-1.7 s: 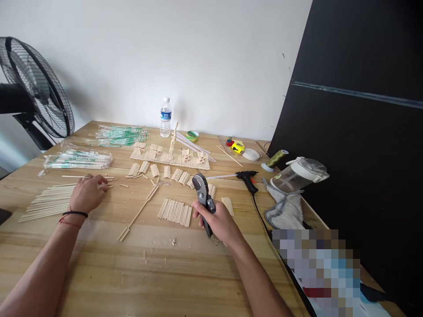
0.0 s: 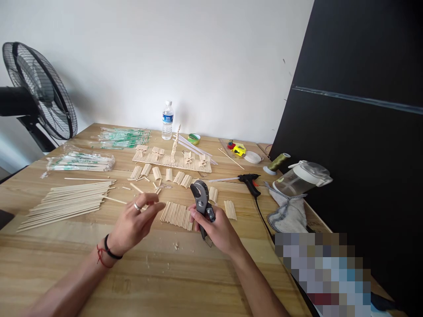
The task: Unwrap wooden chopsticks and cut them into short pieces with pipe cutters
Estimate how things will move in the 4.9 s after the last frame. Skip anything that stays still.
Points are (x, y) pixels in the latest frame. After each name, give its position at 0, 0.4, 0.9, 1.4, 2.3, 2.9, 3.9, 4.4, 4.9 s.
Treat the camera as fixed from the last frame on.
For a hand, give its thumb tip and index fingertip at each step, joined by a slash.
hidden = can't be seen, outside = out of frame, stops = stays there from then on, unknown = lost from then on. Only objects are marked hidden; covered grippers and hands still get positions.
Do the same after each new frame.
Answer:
gray and black pipe cutter: (203, 206) (196, 214) (229, 204) (239, 204) (233, 205) (227, 206) (230, 206) (229, 207) (250, 197)
single wooden chopstick: (139, 189) (186, 223) (218, 212) (223, 203) (208, 203) (202, 209) (205, 209) (205, 209) (195, 192)
pair of wooden chopsticks: (141, 216) (141, 216) (141, 217) (142, 220) (150, 222) (154, 233) (155, 232) (154, 231) (146, 223)
left hand: (154, 208)/(165, 207) (170, 235)/(189, 236) (152, 204)/(152, 201) (150, 207)/(146, 205) (164, 212)/(169, 211) (173, 231)/(166, 241) (176, 226)/(164, 241) (176, 223)/(159, 235) (168, 212)/(154, 228)
right hand: (190, 209)/(189, 212) (181, 222)/(179, 220) (208, 205)/(201, 203) (220, 200)/(211, 198) (229, 190)/(221, 201) (223, 190)/(219, 204) (222, 194)/(220, 209) (221, 194)/(218, 208) (228, 193)/(223, 200)

